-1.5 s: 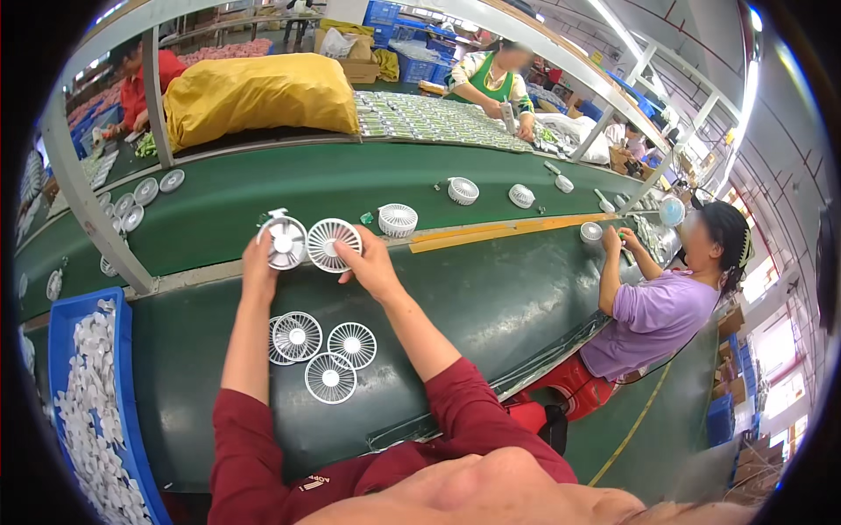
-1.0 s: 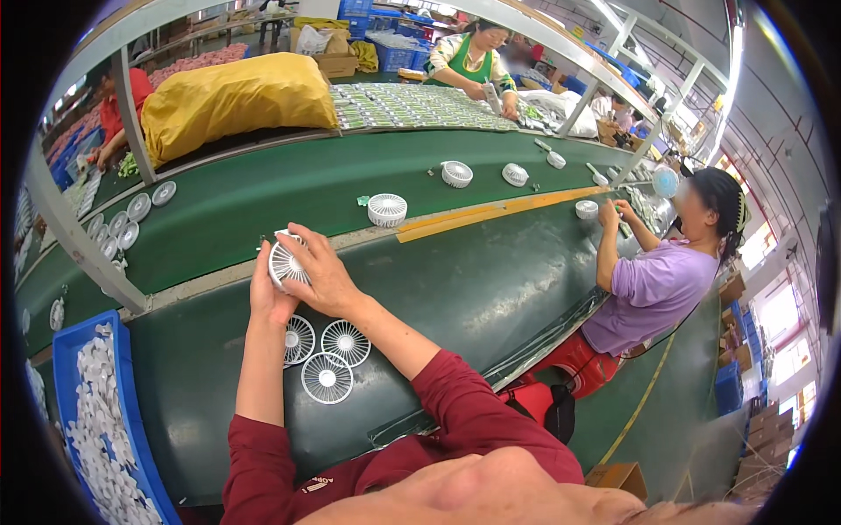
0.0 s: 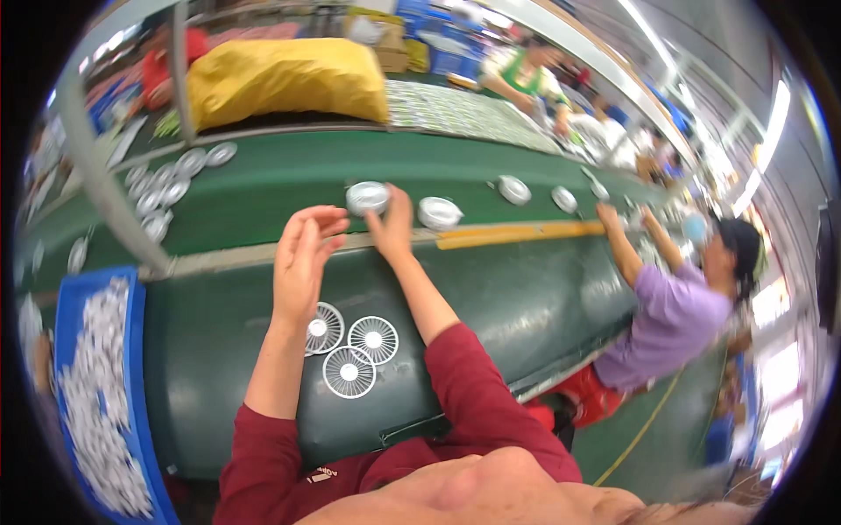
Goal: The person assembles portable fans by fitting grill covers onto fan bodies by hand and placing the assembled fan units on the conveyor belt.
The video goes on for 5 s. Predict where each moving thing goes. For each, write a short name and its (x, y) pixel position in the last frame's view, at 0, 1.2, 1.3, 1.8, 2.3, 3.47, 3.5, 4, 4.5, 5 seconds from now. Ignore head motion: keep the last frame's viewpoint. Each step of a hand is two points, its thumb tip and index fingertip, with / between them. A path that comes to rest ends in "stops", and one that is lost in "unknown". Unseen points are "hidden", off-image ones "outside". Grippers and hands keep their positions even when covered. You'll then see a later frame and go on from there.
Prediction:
white fan body: (368, 201) (487, 185) stops
white round grill cover: (368, 194) (490, 182) stops
left hand: (309, 221)/(332, 211) (214, 346)/(229, 334) (220, 342)/(236, 330) (224, 347)/(241, 322) (226, 359)/(239, 322) (218, 394)/(220, 335) (217, 395)/(219, 336) (209, 427)/(204, 341) (239, 370)/(229, 295) (263, 363)/(293, 315)
right hand: (368, 213)/(390, 185) (389, 224)/(389, 214) (388, 225)/(388, 215) (389, 225)/(389, 214) (389, 227)/(387, 216) (387, 227)/(386, 217) stops

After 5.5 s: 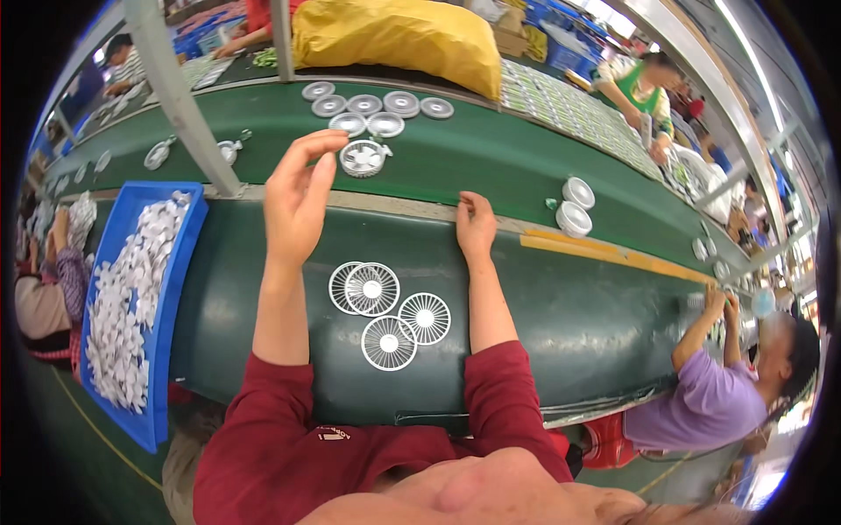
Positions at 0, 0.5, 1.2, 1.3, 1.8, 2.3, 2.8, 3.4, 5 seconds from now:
white fan body: (363, 157) (373, 162) (332, 174) (325, 176) (330, 174) (329, 172) (330, 173) (325, 174) (295, 190)
white round grill cover: (318, 91) (318, 91) (318, 91) (318, 91) (318, 91) (318, 91) (318, 91) (318, 91) (362, 237)
white round grill cover: (385, 125) (385, 125) (385, 125) (385, 125) (425, 132) (459, 261) stops
white round grill cover: (364, 105) (364, 105) (364, 105) (364, 105) (364, 105) (364, 105) (364, 105) (374, 169) (351, 245)
white round grill cover: (328, 105) (328, 105) (328, 105) (328, 105) (328, 105) (328, 105) (380, 116) (419, 273) (419, 273)
white round grill cover: (401, 104) (401, 104) (401, 104) (401, 104) (422, 107) (356, 186) (321, 281) stops
white round grill cover: hidden hidden hidden hidden hidden (378, 224) (369, 248) hidden hidden
left hand: (330, 159)/(343, 141) (360, 158)/(351, 155) (313, 165)/(314, 161) (307, 168)/(309, 164) (311, 164)/(315, 161) (310, 164)/(313, 160) (313, 167)/(313, 163) (308, 166)/(309, 163) (278, 188)/(283, 187)
right hand: (463, 205)/(465, 194) (460, 207)/(461, 195) (436, 162)/(449, 130) (427, 149)/(441, 113) (437, 139)/(444, 122) (406, 222)/(389, 202) (368, 116)/(384, 104) (414, 165)/(414, 173) (372, 252)/(365, 229)

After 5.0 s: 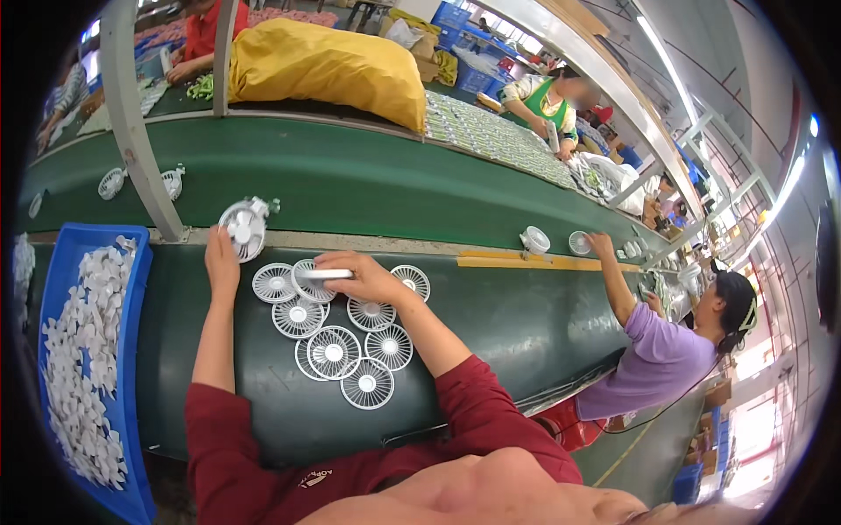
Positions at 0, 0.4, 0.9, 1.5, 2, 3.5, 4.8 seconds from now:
white fan body: (242, 231) (274, 239) (325, 239) (314, 259) (330, 245) (461, 194) (461, 194)
white fan body: (232, 260) (232, 260) (232, 260) (232, 260) (232, 260) (337, 258) (514, 219)
white round grill cover: (326, 274) (333, 248) (359, 246) (328, 259) (338, 245) (464, 189) (464, 189)
white round grill cover: hidden (373, 298) (373, 298) (373, 298) (373, 298) (350, 255) (517, 216)
left hand: (222, 230)/(225, 229) (264, 247)/(271, 235) (303, 232)/(324, 225) (300, 239)/(319, 237) (313, 246)/(321, 240) (311, 231)/(335, 226) (300, 222)/(296, 207)
right hand: (326, 289)/(316, 267) (338, 253)/(337, 236) (368, 244)/(373, 217) (320, 304)/(338, 231) (335, 280)/(338, 233) (357, 253)/(365, 221) (503, 212)/(522, 212)

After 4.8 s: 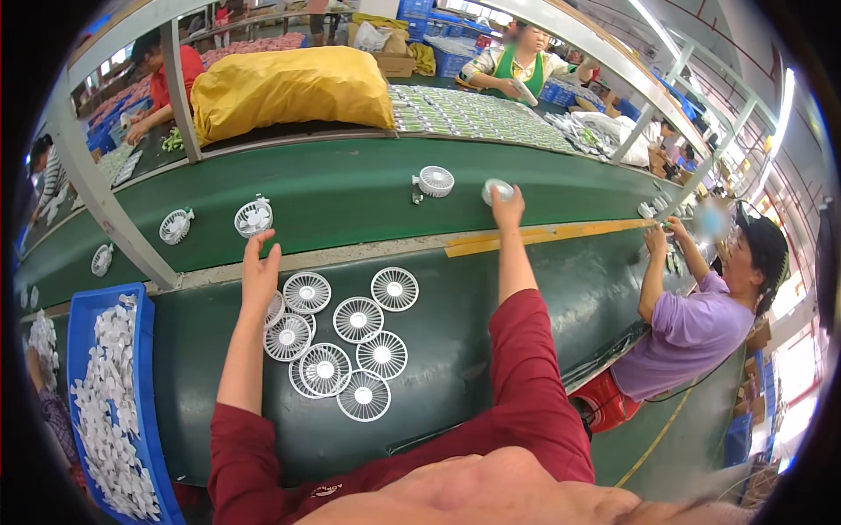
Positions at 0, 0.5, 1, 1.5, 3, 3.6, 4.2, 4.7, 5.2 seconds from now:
white fan body: (497, 194) (562, 199) stops
white fan body: (254, 218) (263, 221) (297, 247) (320, 271) (365, 244) (482, 238) (567, 281) stops
white fan body: (175, 227) (175, 227) (175, 227) (175, 227) (175, 227) (175, 227) (264, 214) (297, 245) (315, 264)
white round grill cover: (499, 190) (564, 196) stops
white round grill cover: (394, 289) (394, 289) (353, 242) (328, 271) (371, 243) (485, 236) (571, 279) stops
white round grill cover: (306, 291) (306, 291) (306, 291) (306, 291) (306, 291) (306, 291) (293, 295) (334, 244) (327, 266)
left hand: (271, 250)/(265, 237) (253, 222)/(244, 210) (278, 233)/(285, 229) (297, 248)/(318, 242) (314, 250)/(307, 237) (309, 248)/(302, 232) (250, 219)/(242, 210) (300, 263)/(293, 234) (289, 243)/(313, 236)
right hand: (480, 190)/(501, 185) (399, 305)/(388, 268) (351, 251)/(349, 242) (321, 281)/(323, 238) (357, 266)/(376, 217) (465, 254)/(488, 224) (323, 326)/(297, 291) (344, 242)/(346, 227) (315, 287)/(313, 242)

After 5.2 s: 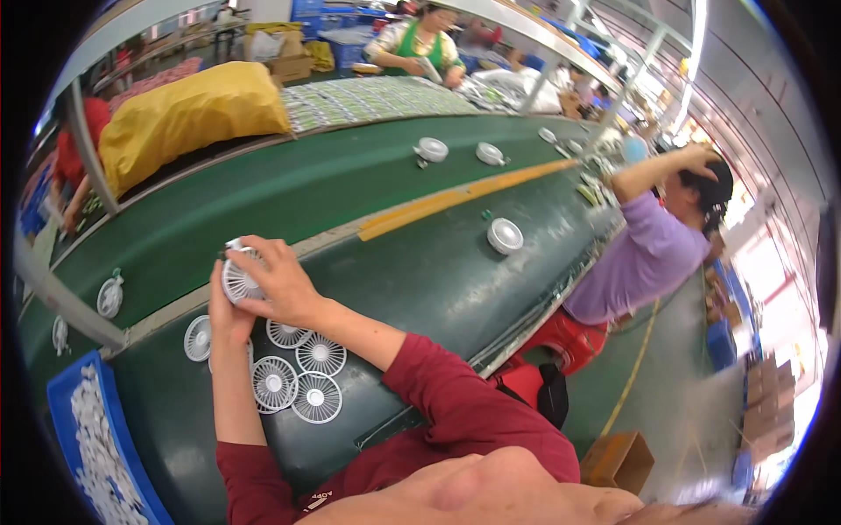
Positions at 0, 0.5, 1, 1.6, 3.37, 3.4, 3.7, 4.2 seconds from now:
white fan body: (239, 277) (248, 275) (251, 271) (449, 233) (504, 240) stops
white fan body: (110, 297) (110, 297) (110, 297) (110, 297) (248, 296) (247, 295) (250, 276) (273, 273)
white round grill cover: (246, 276) (255, 275) (257, 271) (454, 228) (507, 236) stops
white round grill cover: (289, 328) (289, 328) (289, 328) (289, 328) (269, 277) (267, 277) (272, 256) (285, 267)
left hand: (217, 262)/(238, 250) (212, 270)/(229, 253) (218, 272)/(229, 256) (198, 260)/(181, 247) (248, 249)/(270, 244) (246, 250)/(267, 244) (267, 264)/(247, 250) (276, 264)/(252, 245)
right hand: (248, 300)/(234, 255) (238, 312)/(236, 245) (242, 298)/(241, 247) (410, 227)/(419, 206) (267, 292)/(262, 245) (265, 298)/(260, 245) (288, 268)/(267, 246) (286, 265)/(283, 242)

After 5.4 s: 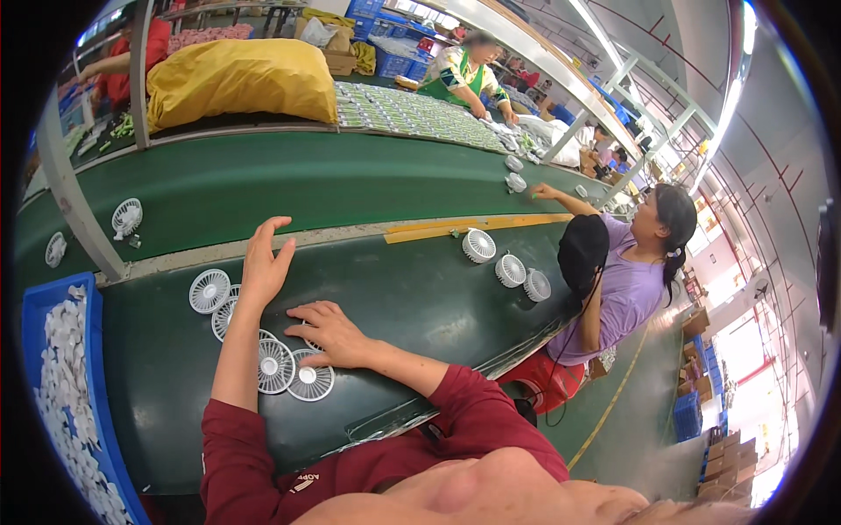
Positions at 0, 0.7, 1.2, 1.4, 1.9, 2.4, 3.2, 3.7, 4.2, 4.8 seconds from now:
white fan body: (126, 217) (126, 217) (126, 217) (126, 217) (163, 211) (197, 219) (294, 259) (287, 262) (419, 155) (419, 155)
white round grill cover: (317, 335) (356, 303) (343, 257) (334, 265) (327, 267) (330, 260) (295, 259) (293, 262) (422, 151) (422, 151)
left hand: (290, 243)/(284, 222) (278, 231)/(275, 212) (261, 226)/(254, 209) (221, 216)/(211, 200) (159, 214)/(166, 204) (179, 215)/(175, 212) (264, 252)/(272, 236) (262, 247)/(264, 234) (287, 258)/(279, 238) (202, 234)/(190, 219)
right hand: (307, 364)/(292, 330) (347, 314)/(348, 283) (331, 276)/(334, 243) (320, 280)/(323, 249) (314, 285)/(319, 251) (316, 276)/(324, 241) (287, 274)/(291, 233) (289, 287)/(287, 232) (390, 180)/(407, 168) (281, 261)/(273, 246)

